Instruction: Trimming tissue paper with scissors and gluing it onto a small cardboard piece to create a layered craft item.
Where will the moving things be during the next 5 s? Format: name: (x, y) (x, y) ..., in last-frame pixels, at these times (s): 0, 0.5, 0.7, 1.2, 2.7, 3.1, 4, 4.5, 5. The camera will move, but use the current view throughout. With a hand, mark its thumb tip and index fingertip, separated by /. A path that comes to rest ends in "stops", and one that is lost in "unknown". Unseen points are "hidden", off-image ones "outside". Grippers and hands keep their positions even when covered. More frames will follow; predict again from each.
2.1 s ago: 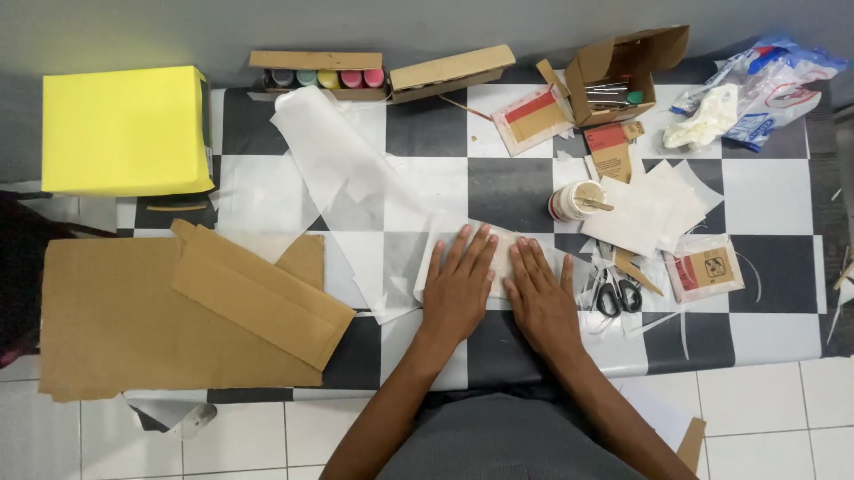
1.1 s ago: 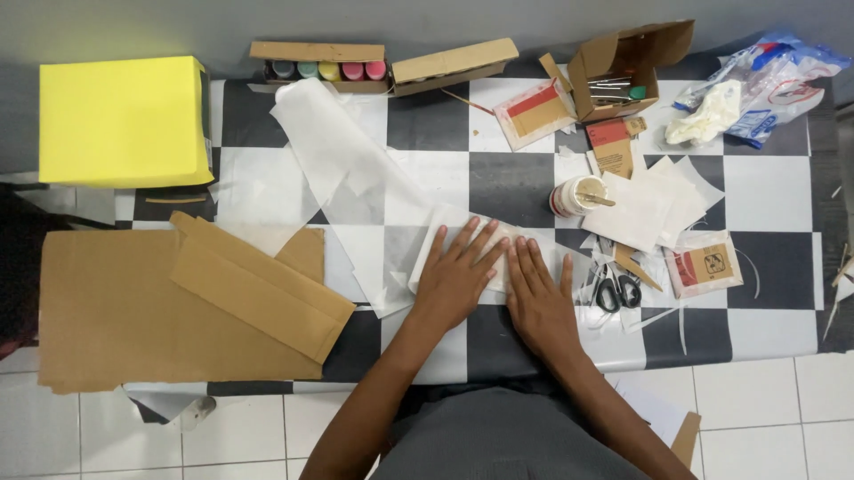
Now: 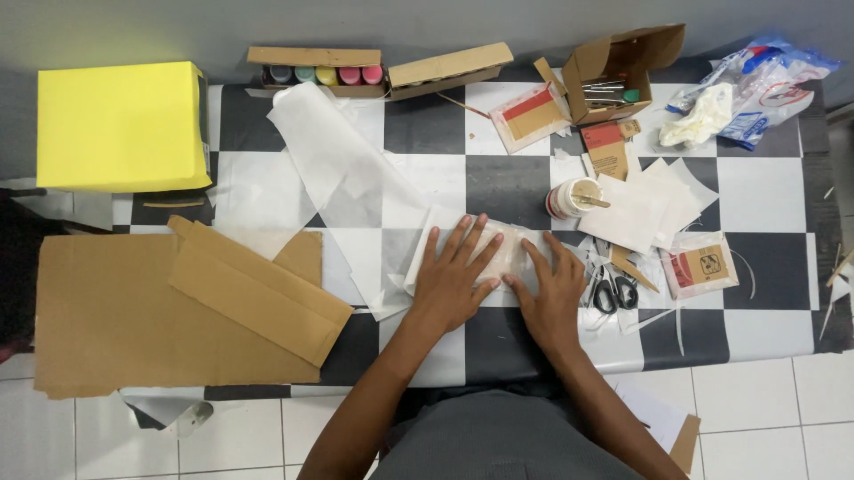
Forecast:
small tissue-covered cardboard square: (491, 256) (491, 256) (491, 256) (509, 267) (468, 266) (466, 266) (468, 276) (470, 276) (474, 280)
black-handled scissors: (610, 283) (610, 283) (610, 283) (610, 283) (614, 336) (560, 316) (544, 309) stops
large white tissue paper sheet: (376, 209) (376, 209) (376, 209) (384, 233) (398, 252) (395, 257) (387, 252) stops
left hand: (501, 280)/(502, 237) (500, 281)/(501, 237) (498, 281)/(500, 239) (499, 271)/(512, 227) (467, 225)/(460, 235) (463, 224)/(460, 226) (466, 231)/(466, 231) (469, 231)/(467, 231) (474, 238)/(472, 239)
right hand: (507, 277)/(524, 241) (504, 280)/(526, 240) (504, 280)/(528, 238) (534, 281)/(568, 233) (616, 357)/(601, 311) (571, 358)/(555, 307) (549, 346)/(534, 296) stops

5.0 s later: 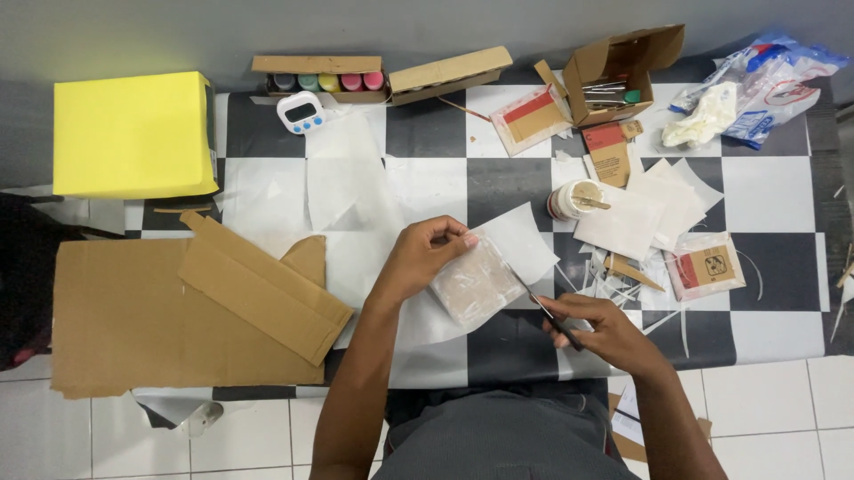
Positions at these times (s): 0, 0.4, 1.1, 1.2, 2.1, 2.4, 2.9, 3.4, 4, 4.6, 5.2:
small tissue-covered cardboard square: (475, 283) (477, 281) (482, 287) (483, 287) (486, 294) (487, 292) (484, 250) (477, 233) (541, 191) (541, 210) (540, 215)
black-handled scissors: (547, 311) (541, 305) (535, 301) (535, 301) (532, 292) (528, 284) (551, 245) (536, 209) (602, 327) (561, 300) (558, 302)
large white tissue paper sheet: (387, 253) (389, 253) (383, 256) (383, 256) (384, 254) (386, 252) (391, 255) (396, 228) (427, 243) (427, 252) (427, 256)
left hand: (475, 240)/(473, 241) (474, 239)/(474, 238) (480, 248)/(480, 249) (481, 248)/(481, 249) (489, 258)/(489, 255) (488, 257)/(489, 254) (457, 217)/(459, 218) (472, 243)/(465, 228) (524, 202)/(517, 196) (524, 216)/(530, 192) (523, 220)/(528, 199)
right hand: (553, 345)/(536, 297) (549, 339)/(536, 295) (538, 335)/(528, 288) (536, 333)/(528, 288) (536, 324)/(525, 279) (531, 315)/(523, 272) (518, 277)/(533, 240) (500, 240)/(516, 208) (597, 359)/(582, 312) (556, 340)/(550, 289) (556, 340)/(550, 294)

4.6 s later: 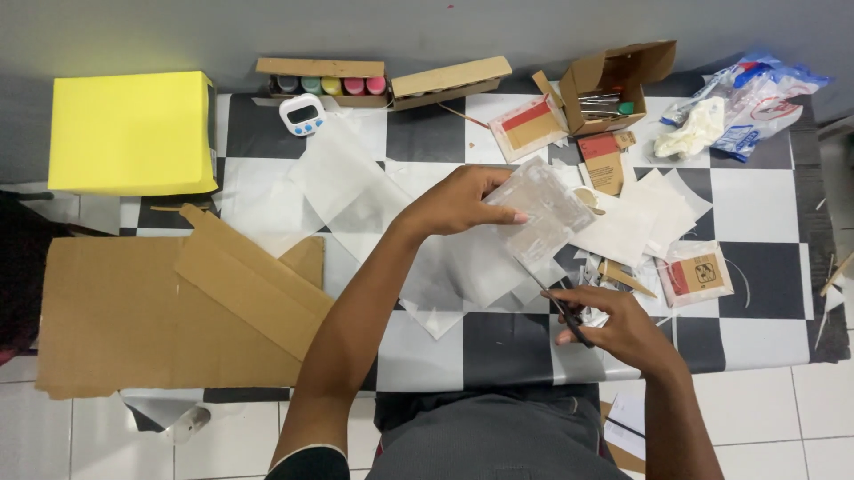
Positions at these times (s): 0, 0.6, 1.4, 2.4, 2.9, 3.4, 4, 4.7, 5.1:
small tissue-covered cardboard square: (539, 213) (538, 218) (546, 229) (551, 242) (501, 167) (449, 214) (446, 220) (443, 219) (450, 226)
black-handled scissors: (556, 303) (554, 305) (550, 306) (541, 302) (545, 289) (520, 272) stops
large white tissue paper sheet: (427, 251) (427, 255) (428, 271) (396, 250) (423, 294) stops
left hand: (522, 218)/(528, 196) (521, 222)/(526, 203) (529, 232)/(535, 208) (535, 247)/(540, 221) (494, 177)/(487, 165) (451, 223)/(439, 216) (447, 227)/(435, 228) (446, 227)/(434, 231) (455, 234)/(441, 239)
right hand: (551, 343)/(546, 293) (551, 343)/(545, 298) (546, 341)/(541, 300) (532, 328)/(548, 271) (535, 329)/(540, 271) (507, 315)/(509, 267) (505, 310)/(509, 266) stops

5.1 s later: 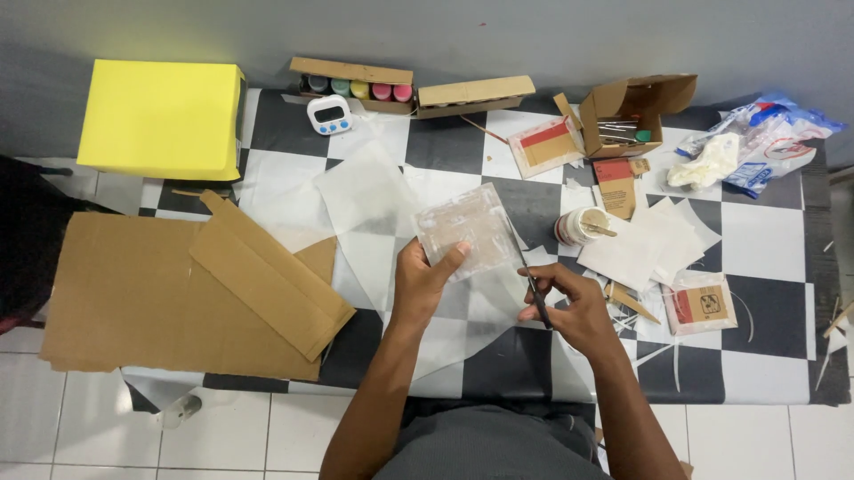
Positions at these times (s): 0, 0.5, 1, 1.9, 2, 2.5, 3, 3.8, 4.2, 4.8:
small tissue-covered cardboard square: (467, 233) (473, 237) (475, 240) (481, 245) (486, 262) (485, 254) (484, 229) (479, 248) (480, 249) (487, 241)
black-handled scissors: (531, 283) (532, 279) (532, 275) (552, 252) (561, 245) (553, 252) (528, 220) (520, 231) (519, 232) (530, 225)
left hand: (471, 241)/(456, 246) (477, 244)/(463, 249) (479, 249)/(462, 254) (482, 253)/(465, 258) (484, 266)/(472, 263) (481, 263)/(474, 245) (476, 233)/(466, 232) (469, 228)/(465, 229) (468, 230)/(465, 227) (473, 248)/(469, 231)
right hand: (514, 315)/(522, 275) (515, 311)/(526, 271) (516, 306)/(528, 269) (522, 286)/(538, 240) (522, 276)/(541, 237) (518, 269)/(534, 250) (500, 240)/(517, 224) (497, 253)/(512, 233) (497, 253)/(510, 233) (501, 247)/(517, 231)

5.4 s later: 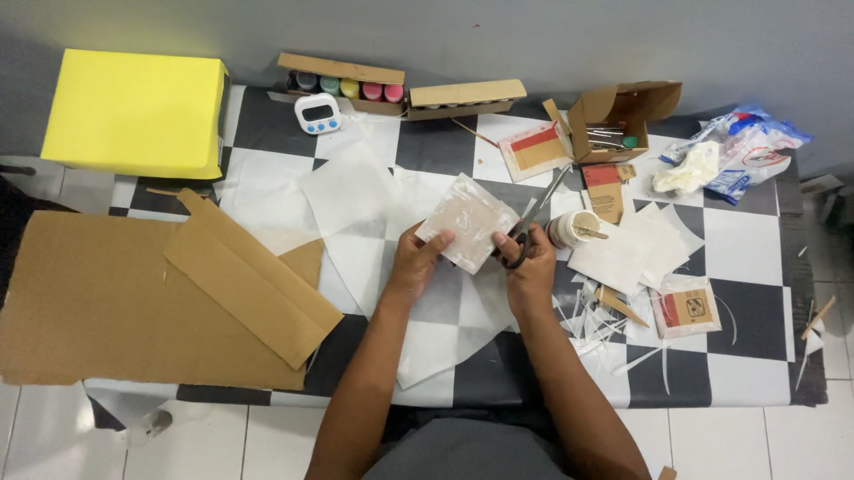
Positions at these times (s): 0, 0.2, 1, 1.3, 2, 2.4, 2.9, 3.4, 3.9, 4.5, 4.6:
small tissue-covered cardboard square: (467, 223) (457, 217) (441, 210) (438, 212) (441, 215) (441, 216) (446, 223) (451, 226) (453, 226) (459, 232) (461, 232)
black-handled scissors: (527, 223) (515, 221) (477, 251) (471, 245) (471, 243) (485, 239) (522, 263) (525, 255) stops
left hand: (459, 232)/(453, 224) (464, 232)/(454, 225) (445, 225)/(439, 211) (445, 226)/(438, 212) (452, 229)/(439, 207) (446, 229)/(434, 207) (451, 240)/(438, 209) (459, 243)/(446, 213) (458, 242)/(453, 220) (468, 247)/(463, 226) (467, 246)/(461, 227)
right hand: (493, 233)/(508, 229) (482, 232)/(498, 226) (448, 272)/(468, 247) (442, 264)/(465, 244) (446, 259)/(466, 246) (461, 255)/(476, 232) (508, 298)/(512, 257) (513, 293)/(519, 247) (522, 292)/(526, 248) stops

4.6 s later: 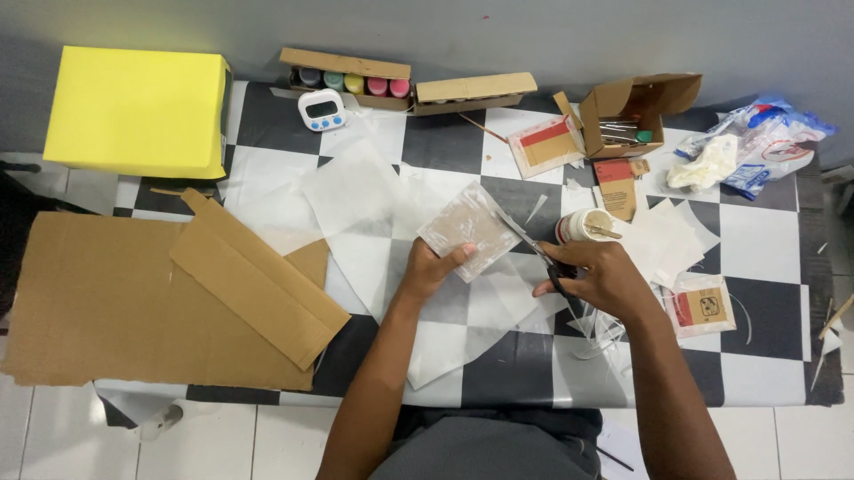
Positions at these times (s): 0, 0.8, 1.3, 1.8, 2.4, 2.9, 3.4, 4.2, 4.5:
small tissue-covered cardboard square: (470, 232) (477, 237) (481, 242) (485, 248) (480, 229) (456, 203) (505, 241) (528, 277) (530, 280)
black-handled scissors: (540, 255) (539, 250) (537, 248) (537, 247) (570, 279) (589, 299) (611, 314) stops
large white tissue paper sheet: (431, 296) (431, 296) (431, 296) (431, 296) (431, 296) (431, 296) (431, 296) (388, 236) (429, 234)
left hand: (476, 247)/(470, 226) (487, 253)/(480, 235) (488, 260)/(484, 240) (492, 266)/(487, 252) (480, 242)/(479, 242) (453, 222)/(457, 208) (506, 263)/(498, 270) (442, 259)/(422, 225) (451, 264)/(445, 225)
right hand: (535, 287)/(535, 244) (533, 281)/(533, 237) (531, 282)/(531, 237) (529, 280)/(530, 236) (549, 299)/(566, 271) (581, 330)/(591, 309) (534, 287)/(544, 248) (548, 302)/(556, 293) (544, 302)/(552, 292)

